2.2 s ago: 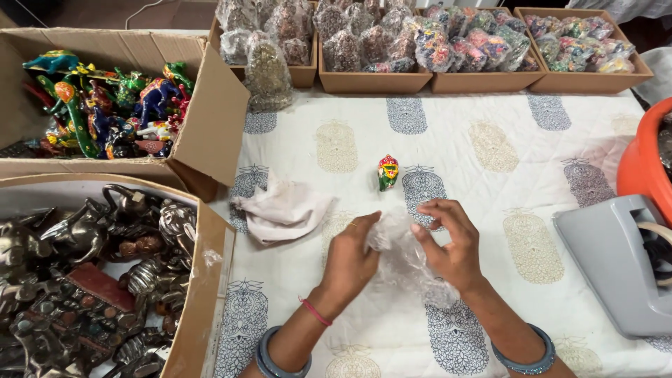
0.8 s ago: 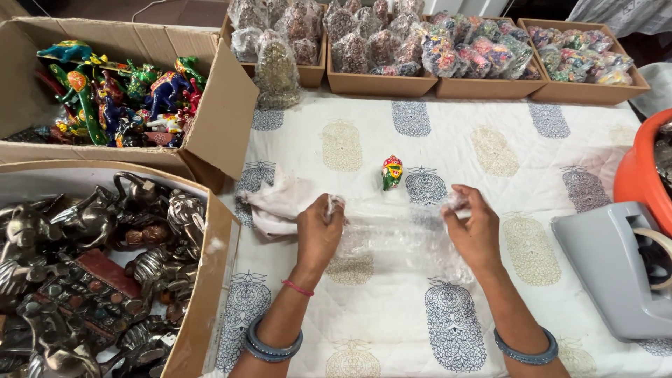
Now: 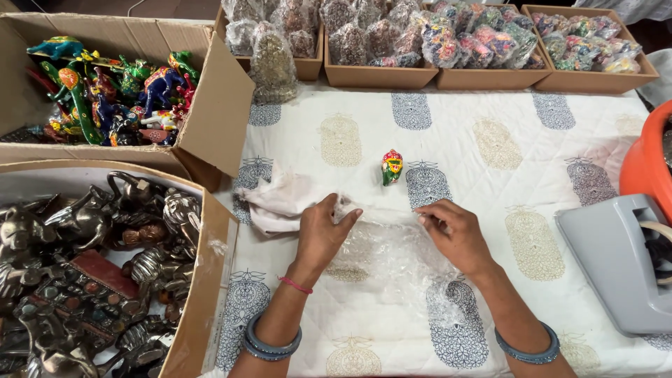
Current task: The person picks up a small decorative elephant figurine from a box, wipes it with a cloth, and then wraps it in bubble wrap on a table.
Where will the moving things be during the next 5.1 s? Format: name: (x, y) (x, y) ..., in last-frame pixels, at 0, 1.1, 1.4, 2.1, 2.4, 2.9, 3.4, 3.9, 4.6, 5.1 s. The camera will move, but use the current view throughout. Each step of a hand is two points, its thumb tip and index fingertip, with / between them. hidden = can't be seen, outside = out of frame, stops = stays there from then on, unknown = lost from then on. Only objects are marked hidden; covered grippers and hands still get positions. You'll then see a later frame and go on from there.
small green painted elephant figurine: (392, 167) (392, 167) (392, 167) (392, 167) (392, 167) (392, 167) (392, 167) (392, 167) (391, 174) (421, 225)
clear bubble wrap sheet: (395, 257) (382, 242) (381, 241) (404, 249) (407, 249) (414, 248) (412, 250) (407, 246) stops
left hand: (360, 212)/(340, 210) (345, 210)/(336, 179) (342, 215)/(343, 191) (403, 284)/(391, 220) (407, 293)/(393, 222) (410, 267)/(390, 220) (407, 273)/(392, 221) (406, 272)/(391, 217) (406, 271)/(391, 218) (404, 271)/(384, 214)
right hand: (421, 221)/(416, 211) (396, 265)/(397, 213) (395, 270)/(396, 213) (425, 264)/(424, 210) (463, 215)/(467, 195) (464, 251)/(463, 240) (425, 189)/(412, 166) (427, 173)/(427, 158) (392, 186)/(397, 158) (411, 238)/(422, 216)

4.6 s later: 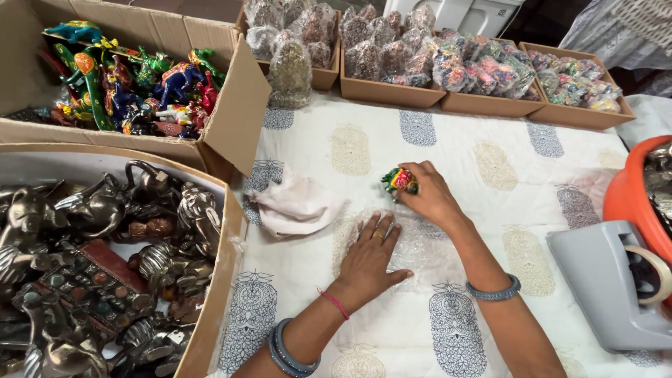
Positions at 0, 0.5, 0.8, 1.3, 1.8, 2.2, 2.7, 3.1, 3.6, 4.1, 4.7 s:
small green painted elephant figurine: (401, 182) (432, 231) (404, 247) (402, 251) (410, 237) (401, 245) (405, 248) (408, 251) (408, 251) (403, 253) (454, 185)
clear bubble wrap sheet: (411, 250) (407, 252) (407, 258) (407, 260) (405, 259) (401, 262) (404, 265) (410, 263) (413, 266) (411, 272) (405, 263)
left hand: (410, 276)/(396, 225) (409, 276)/(391, 221) (407, 278)/(387, 214) (401, 279)/(384, 206) (393, 271)/(374, 193) (370, 239)/(365, 190) (371, 229)/(366, 194) (373, 226)/(374, 200) (404, 262)/(398, 204) (383, 257)/(390, 251) (376, 222)/(377, 209)
right hand: (398, 194)/(404, 168) (418, 244)/(428, 224) (410, 256)/(408, 227) (412, 268)/(395, 234) (406, 254)/(413, 229) (399, 267)/(408, 238) (401, 270)/(411, 237) (418, 227)/(425, 203) (420, 242)/(419, 235) (429, 278)/(424, 268) (415, 259)/(404, 234)

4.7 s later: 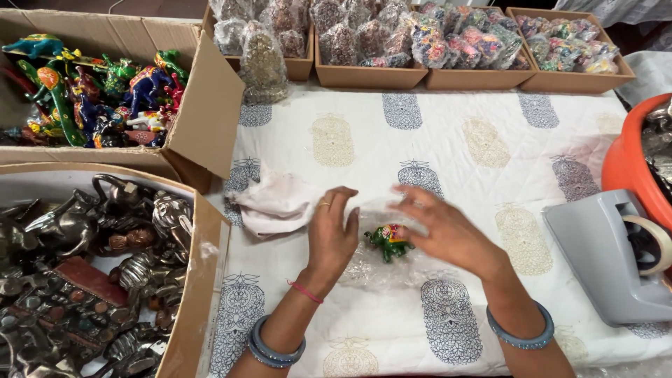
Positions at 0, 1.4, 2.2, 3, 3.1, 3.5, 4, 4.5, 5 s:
clear bubble wrap sheet: (391, 251) (402, 235) (408, 215) (394, 206) (389, 206) (390, 229) (380, 240) (387, 221) (401, 229)
left hand: (358, 212)/(358, 198) (391, 269)/(378, 217) (373, 259)/(379, 215) (348, 200)/(364, 206) (342, 197)/(356, 200) (339, 200)/(347, 204) (345, 207)/(342, 207) (347, 207)/(344, 189) (395, 266)/(388, 219)
right hand: (400, 246)/(389, 222) (426, 208)/(424, 189) (436, 206)/(427, 190) (432, 185)/(430, 170) (429, 190)/(431, 170) (450, 207)/(448, 198) (426, 245)/(412, 213) (441, 203)/(440, 193) (458, 218)/(465, 204)

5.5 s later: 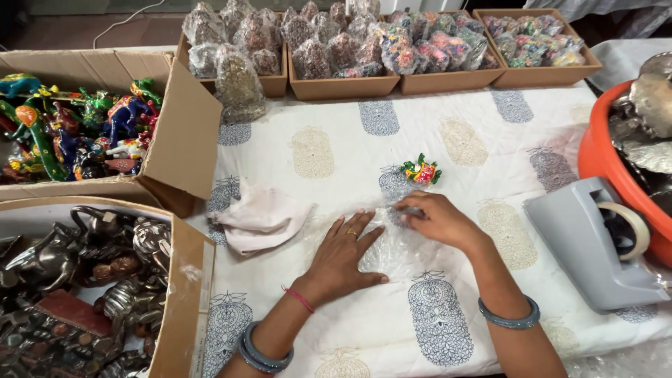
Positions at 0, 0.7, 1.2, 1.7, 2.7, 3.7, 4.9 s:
small green painted elephant figurine: (421, 171) (444, 172) (402, 229) (393, 234) (384, 244) (384, 244) (385, 252)
clear bubble wrap sheet: (388, 245) (388, 238) (388, 245) (388, 246) (394, 245) (391, 249) (390, 261)
left hand: (386, 280)/(381, 227) (388, 287)/(386, 230) (387, 287)/(376, 211) (384, 261)/(367, 199) (367, 232)/(364, 210) (358, 224)/(359, 205) (374, 270)/(371, 266)
right hand: (405, 221)/(398, 210) (439, 181)/(453, 160) (408, 207)/(402, 223) (394, 213)/(401, 226) (404, 203)/(413, 175) (391, 227)/(396, 198) (401, 263)/(405, 251)

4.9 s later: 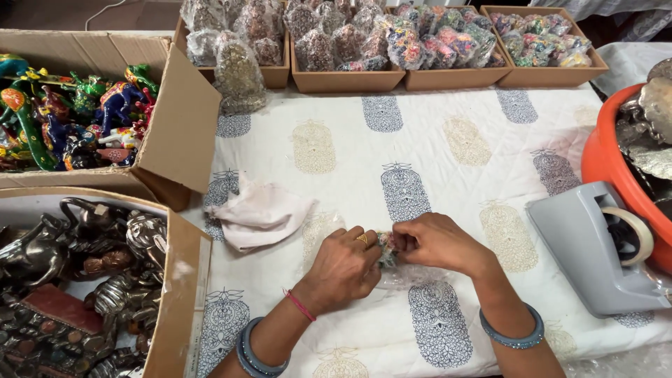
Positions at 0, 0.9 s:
small green painted elephant figurine: (385, 249) (385, 209)
clear bubble wrap sheet: (390, 258) (385, 219)
left hand: (373, 267)/(370, 263) (358, 215)/(324, 176)
right hand: (400, 261)/(405, 248) (394, 222)/(391, 196)

